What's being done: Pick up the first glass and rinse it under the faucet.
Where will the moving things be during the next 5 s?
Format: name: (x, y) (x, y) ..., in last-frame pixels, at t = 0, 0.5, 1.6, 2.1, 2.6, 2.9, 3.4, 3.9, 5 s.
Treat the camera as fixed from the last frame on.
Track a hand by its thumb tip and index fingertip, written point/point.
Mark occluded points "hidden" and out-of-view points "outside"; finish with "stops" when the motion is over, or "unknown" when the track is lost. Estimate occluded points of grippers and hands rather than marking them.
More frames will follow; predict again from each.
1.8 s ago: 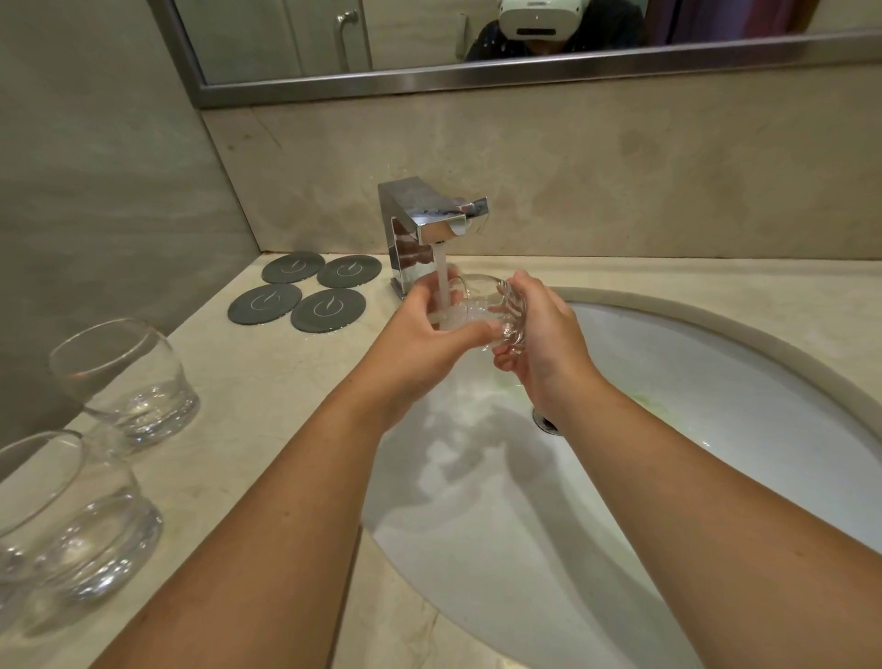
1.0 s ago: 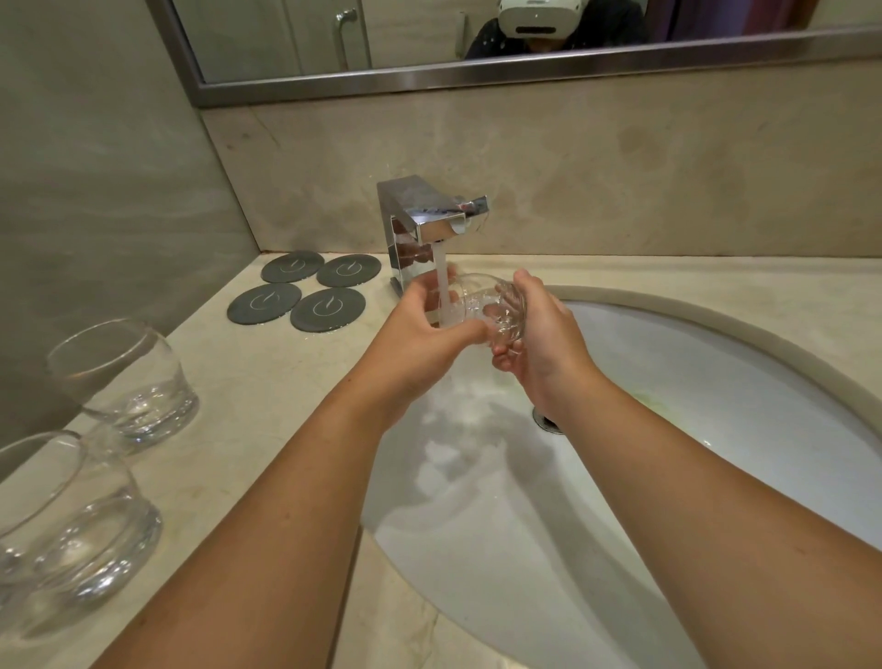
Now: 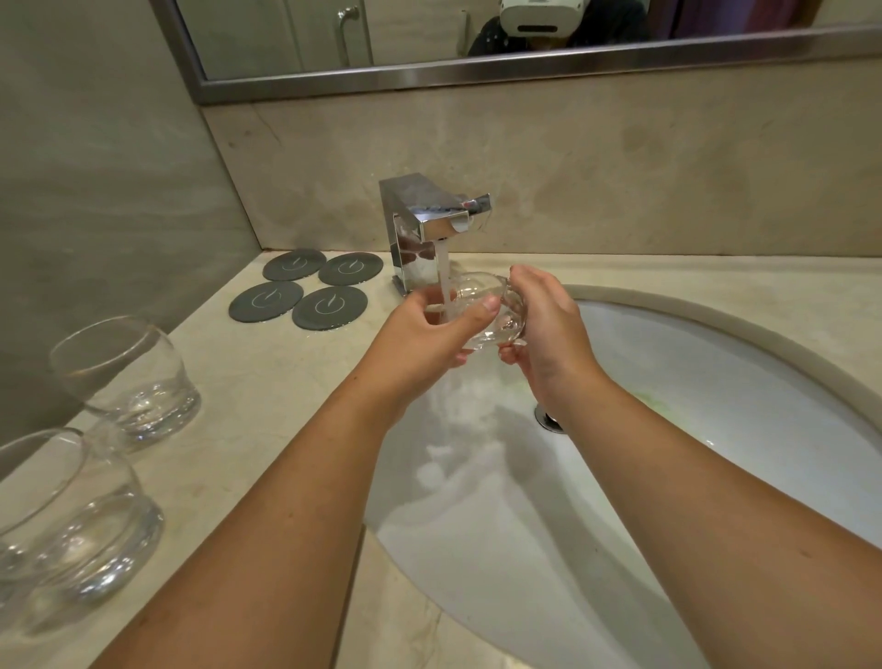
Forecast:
left hand: (507, 300)/(472, 294) (505, 322)/(467, 274) (504, 309)/(462, 280) (514, 301)/(467, 283) (499, 340)/(465, 276) (488, 312)/(447, 273) (485, 297)/(454, 279) (508, 302)/(451, 266) (494, 365)/(457, 280)
right hand: (511, 272)/(501, 273) (516, 276)/(499, 287) (515, 276)/(493, 293) (509, 274)/(500, 283) (513, 275)/(487, 305) (497, 264)/(499, 281) (490, 265)/(483, 285) (499, 277)/(492, 281) (469, 284)/(499, 270)

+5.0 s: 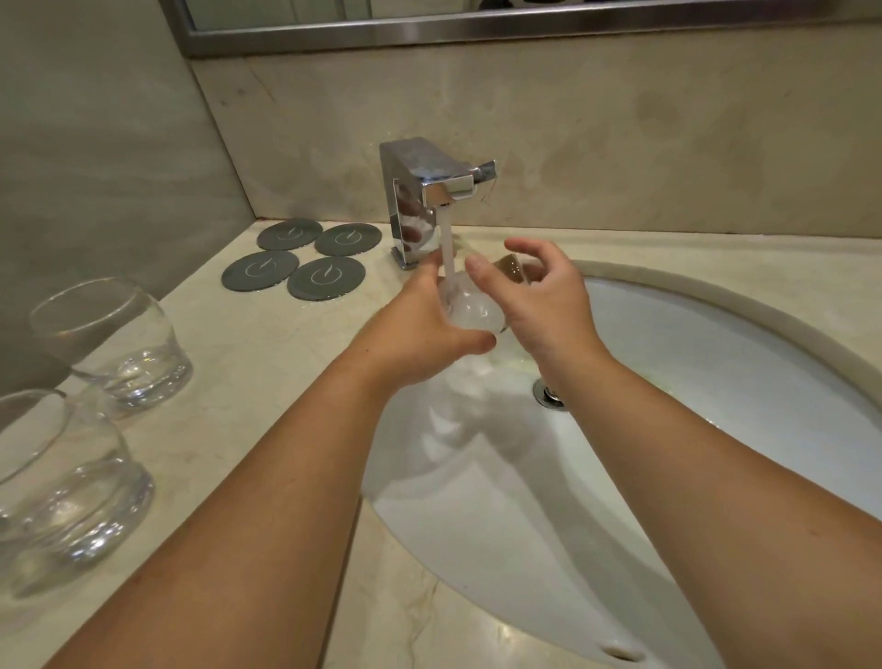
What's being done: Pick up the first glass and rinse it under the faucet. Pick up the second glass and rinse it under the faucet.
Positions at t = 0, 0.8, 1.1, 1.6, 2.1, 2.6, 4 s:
clear drinking glass: (482, 292) (528, 297) (571, 344) (647, 414) (652, 443) (658, 408) (658, 408)
clear drinking glass: (63, 479) (63, 479) (63, 479) (63, 479) (63, 479) (63, 479) (222, 347)
left hand: (495, 338)/(459, 251) (564, 318)/(519, 274) (600, 353)/(564, 285) (679, 439)/(646, 364) (683, 452)/(641, 361) (420, 530)/(394, 378) (189, 393)/(136, 255)
right hand: (472, 253)/(503, 241) (554, 251)/(548, 278) (644, 273)/(642, 268) (711, 265)/(693, 267) (681, 260)/(661, 263) (381, 332)/(393, 279) (316, 307)/(316, 290)

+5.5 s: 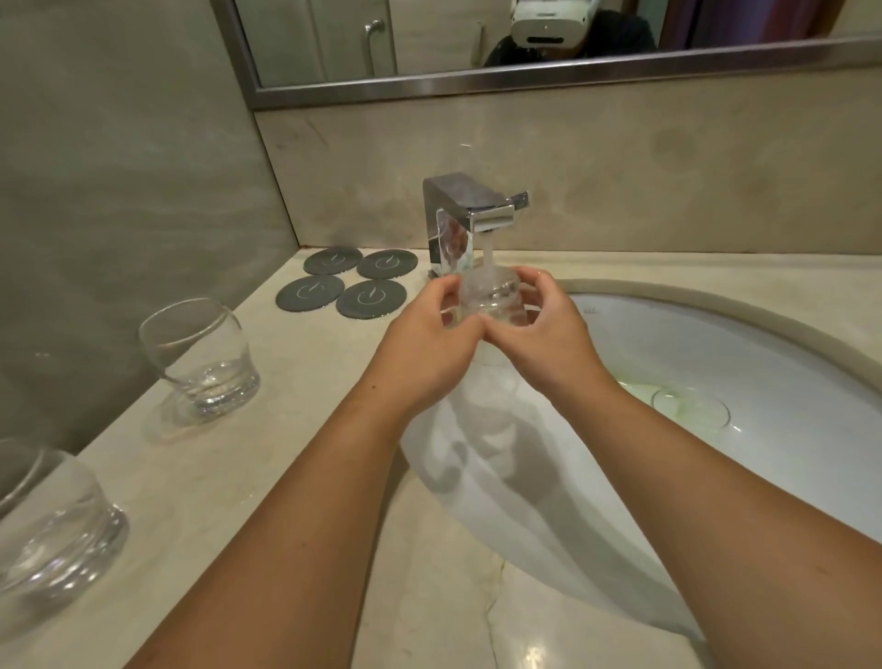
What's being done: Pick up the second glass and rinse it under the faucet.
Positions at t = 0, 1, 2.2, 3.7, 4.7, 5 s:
left hand: (484, 318)/(473, 277) (500, 309)/(460, 273) (485, 274)/(472, 281) (507, 298)/(469, 264) (518, 307)/(479, 255) (501, 286)/(469, 259)
right hand: (466, 317)/(497, 274) (504, 269)/(487, 298) (507, 281)/(495, 284) (510, 271)/(502, 274) (536, 250)/(513, 279) (518, 264)/(508, 268)

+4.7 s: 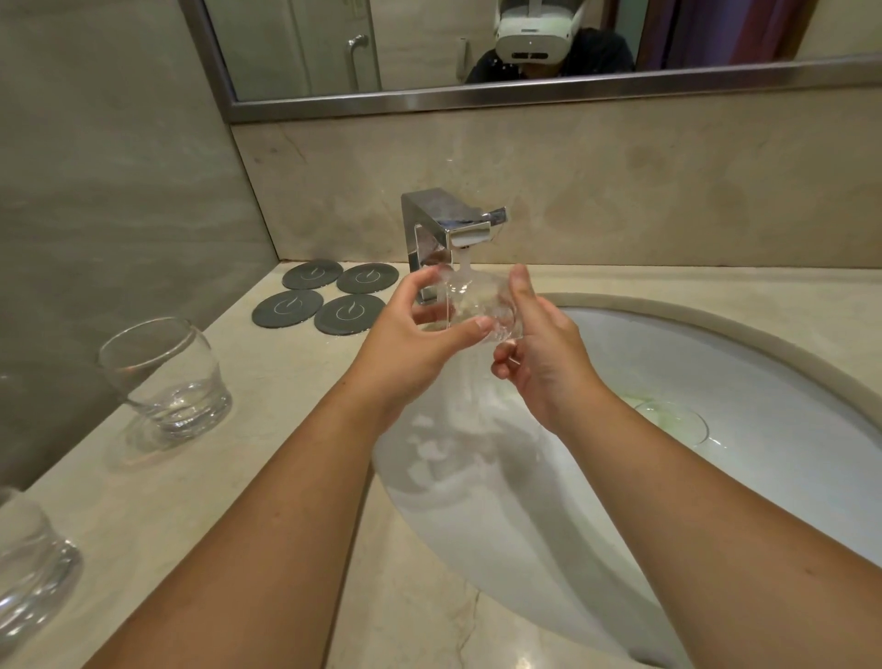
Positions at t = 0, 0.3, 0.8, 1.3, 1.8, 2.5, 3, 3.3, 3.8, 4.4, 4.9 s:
left hand: (495, 324)/(457, 271) (478, 303)/(447, 275) (500, 315)/(460, 266) (496, 320)/(454, 261) (493, 314)/(449, 268) (499, 322)/(455, 261) (504, 304)/(449, 267) (491, 295)/(448, 267) (493, 323)/(453, 259) (500, 320)/(458, 262) (505, 330)/(453, 270)
right hand: (513, 266)/(492, 294) (496, 280)/(487, 283) (516, 262)/(484, 292) (512, 268)/(492, 292) (501, 279)/(493, 287) (503, 271)/(493, 284) (506, 275)/(494, 283) (517, 265)/(478, 298) (502, 278)/(500, 285) (513, 268)/(498, 294) (501, 280)/(502, 287)

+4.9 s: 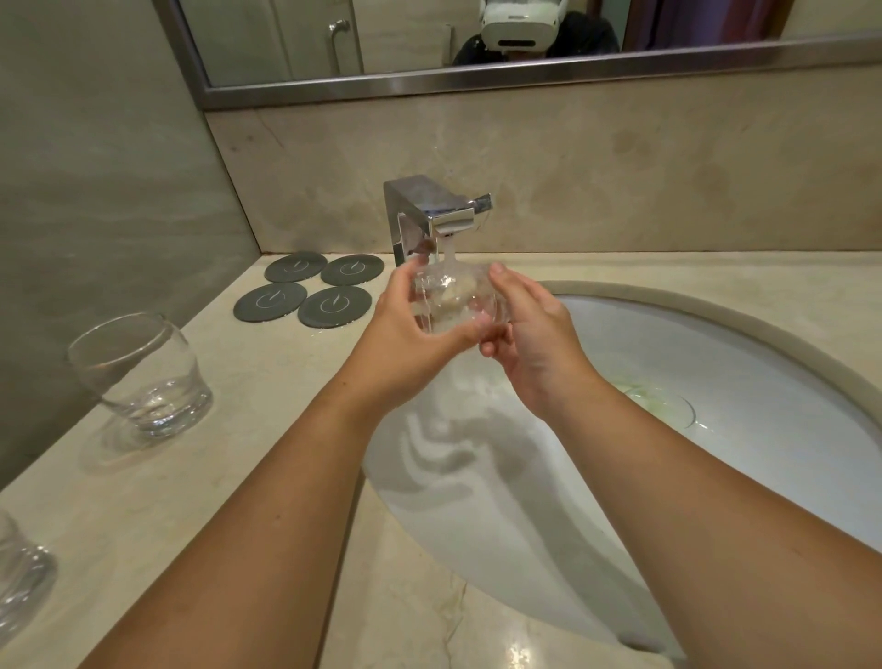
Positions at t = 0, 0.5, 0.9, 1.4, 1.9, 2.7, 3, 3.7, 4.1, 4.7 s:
clear drinking glass: (459, 297) (458, 300) (463, 296) (457, 296) (467, 290) (484, 299) stops
left hand: (491, 319)/(437, 259) (480, 284)/(445, 278) (471, 280)/(436, 278) (481, 324)/(440, 265) (485, 308)/(430, 258) (508, 281)/(486, 288) (511, 304)/(467, 271) (504, 292)/(468, 271) (514, 278)/(468, 272) (507, 302)/(459, 257)
right hand: (487, 268)/(488, 276) (492, 264)/(484, 277) (501, 253)/(483, 273) (492, 259)/(502, 269) (494, 266)/(489, 275) (509, 273)/(502, 286) (519, 259)/(488, 295) (524, 256)/(494, 282) (518, 265)/(505, 283) (510, 274)/(494, 289)

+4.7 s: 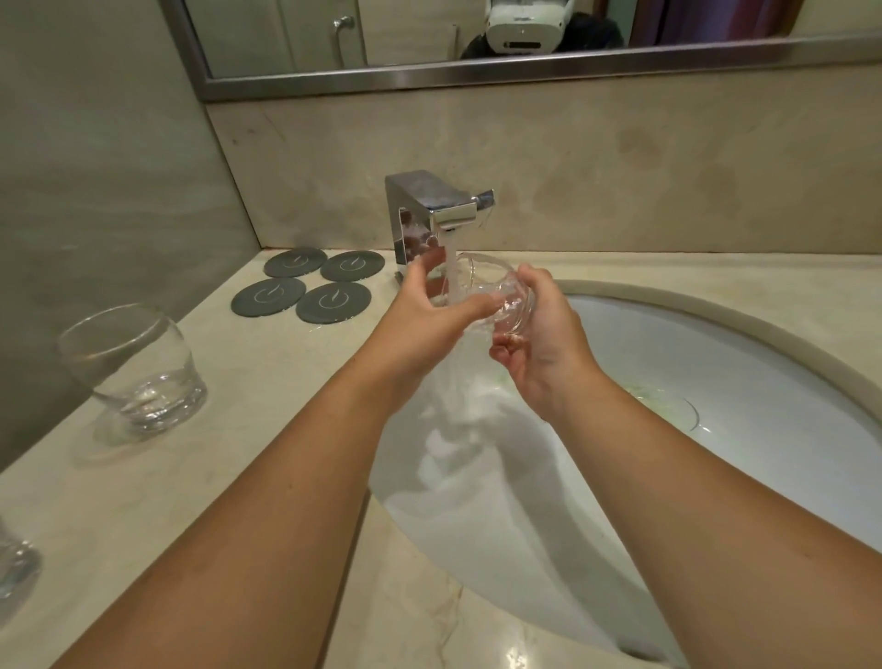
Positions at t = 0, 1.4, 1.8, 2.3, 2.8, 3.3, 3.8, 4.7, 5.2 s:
left hand: (508, 299)/(461, 253) (519, 295)/(476, 267) (508, 296)/(472, 262) (504, 280)/(468, 270) (503, 281)/(451, 261) (503, 303)/(462, 260) (505, 285)/(463, 274) (512, 302)/(473, 271) (509, 278)/(474, 279)
right hand: (511, 272)/(495, 286) (518, 265)/(502, 282) (525, 254)/(486, 289) (516, 256)/(494, 277) (511, 262)/(494, 279) (519, 264)/(490, 288) (513, 279)/(494, 288) (524, 261)/(491, 294) (514, 262)/(495, 284)

